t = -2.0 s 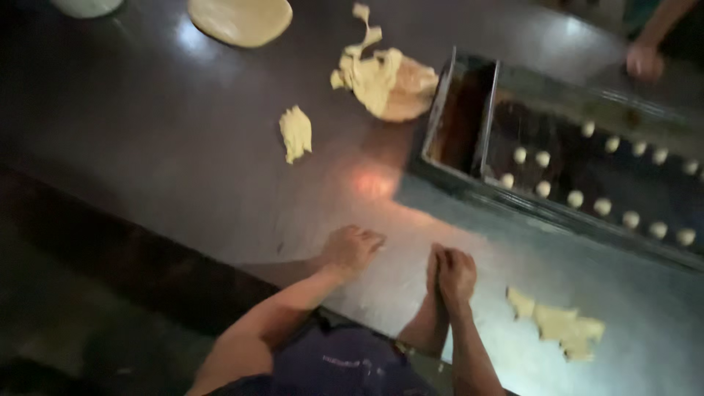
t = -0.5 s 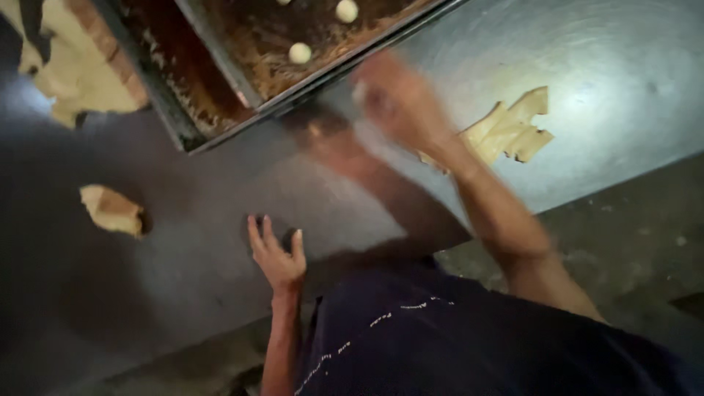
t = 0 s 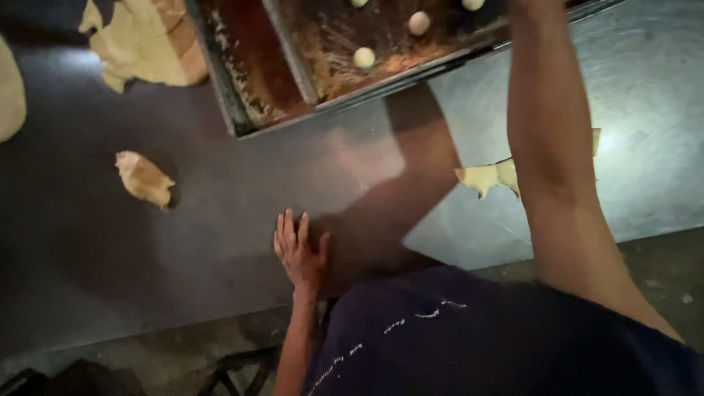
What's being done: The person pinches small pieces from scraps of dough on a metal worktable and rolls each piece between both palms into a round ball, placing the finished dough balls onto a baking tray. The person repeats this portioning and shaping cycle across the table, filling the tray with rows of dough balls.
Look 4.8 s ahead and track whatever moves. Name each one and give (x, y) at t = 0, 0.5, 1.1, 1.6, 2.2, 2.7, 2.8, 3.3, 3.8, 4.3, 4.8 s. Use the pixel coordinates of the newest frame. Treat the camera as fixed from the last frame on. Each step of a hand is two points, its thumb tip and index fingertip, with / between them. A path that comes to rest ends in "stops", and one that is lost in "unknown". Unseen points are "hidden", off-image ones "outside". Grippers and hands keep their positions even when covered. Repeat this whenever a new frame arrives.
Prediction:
flat ragged dough scrap: (495, 176) (495, 176) (536, 177) (541, 169) stops
left hand: (325, 233)/(303, 215) (321, 240)/(300, 222) (315, 248)/(297, 228) (303, 229)/(306, 214) (275, 208)/(285, 205) (260, 214)/(263, 207) (253, 215)/(253, 209) (197, 264)/(182, 259) (200, 264)/(185, 260) (264, 259)/(254, 253) (275, 264)/(273, 256)

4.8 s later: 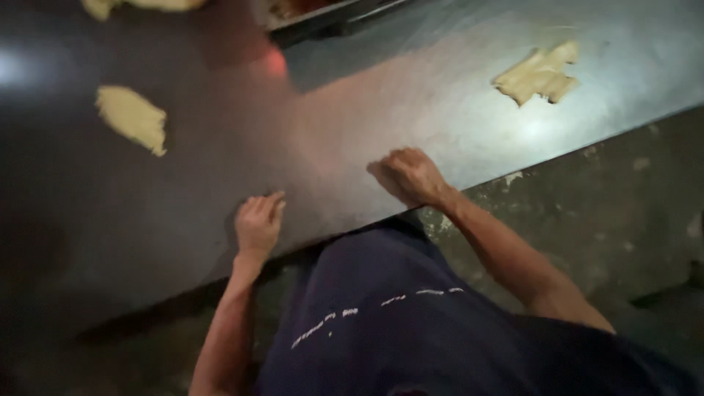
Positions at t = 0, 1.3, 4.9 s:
left hand: (285, 197)/(283, 188) (286, 188)/(283, 179) (370, 154)/(363, 130)
right hand: (373, 170)/(379, 166) (382, 131)/(390, 133) (436, 181)/(435, 170)

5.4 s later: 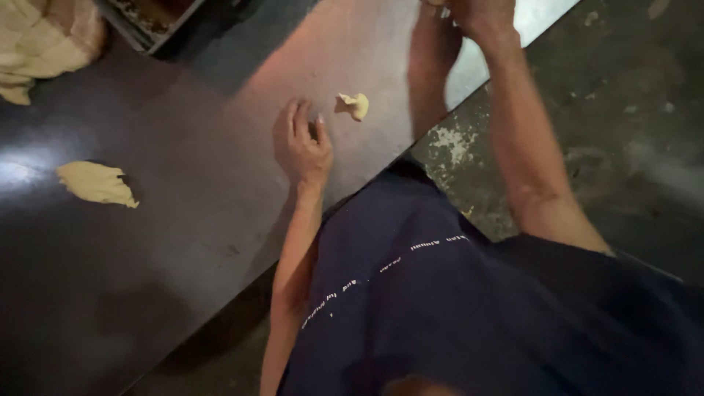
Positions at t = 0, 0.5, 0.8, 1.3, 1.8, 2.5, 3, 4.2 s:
oblong dough lump: (97, 183) (97, 183) (97, 183) (97, 183) (102, 182) (108, 182) stops
left hand: (318, 120)/(306, 103) (321, 120)/(312, 102) (352, 140)/(340, 119) (277, 121)/(284, 112) (246, 165)/(238, 157) (215, 229)/(214, 236) (238, 227)/(228, 225) (220, 191)/(213, 188)

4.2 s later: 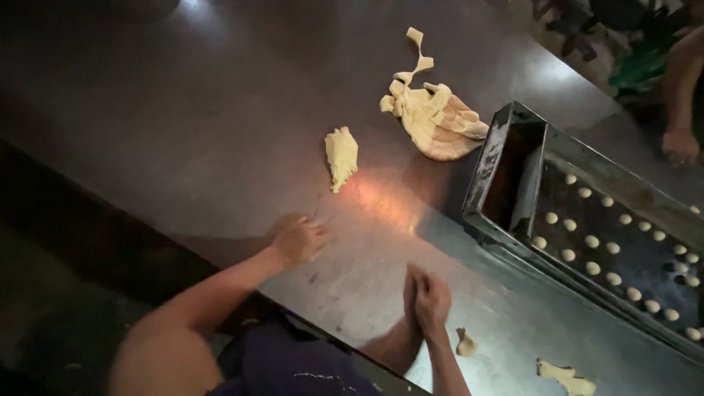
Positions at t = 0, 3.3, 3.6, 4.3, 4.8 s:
flat ragged dough scrap: (567, 378) hidden (448, 351) (400, 315) (451, 286)
left hand: (328, 245)/(329, 239) (369, 304)/(371, 281) (404, 330)/(412, 301) (408, 303)/(397, 305) (403, 280)/(398, 270)

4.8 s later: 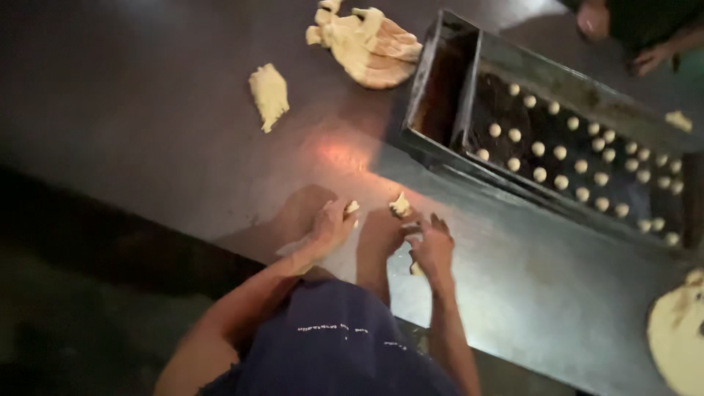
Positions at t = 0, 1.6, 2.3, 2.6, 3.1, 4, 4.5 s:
flat ragged dough scrap: (400, 205) (399, 216) (374, 198) (374, 184) stops
left hand: (357, 209)/(352, 201) (325, 226)/(314, 223) (368, 208)/(380, 190) (318, 237)/(327, 223) (302, 226)/(313, 217) (317, 214)/(322, 207) (324, 215)/(326, 206)
right hand: (400, 233)/(407, 216) (409, 221)/(410, 216) (344, 266)/(346, 266) (378, 265)/(381, 258) (362, 251)/(368, 253) (375, 227)/(380, 229) (371, 222)/(376, 221)

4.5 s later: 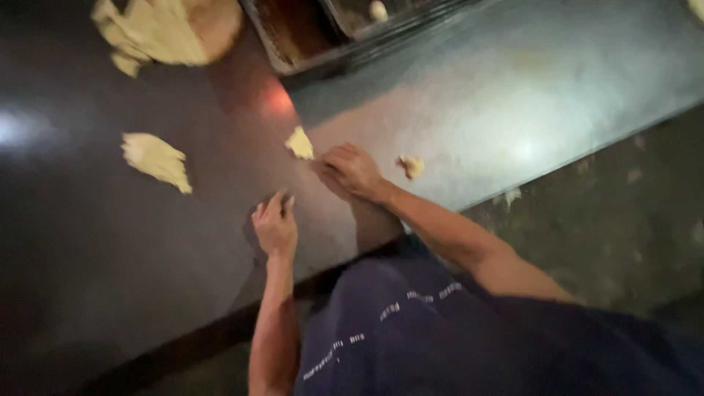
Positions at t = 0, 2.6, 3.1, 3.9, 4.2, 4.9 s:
small folded dough piece: (410, 166) (410, 166) (410, 166) (410, 166) (410, 166) (392, 164)
left hand: (290, 204)/(285, 197) (359, 189)/(340, 168) (366, 180)/(345, 163) (337, 175)/(344, 171) (317, 166)/(319, 165) (305, 184)/(298, 186)

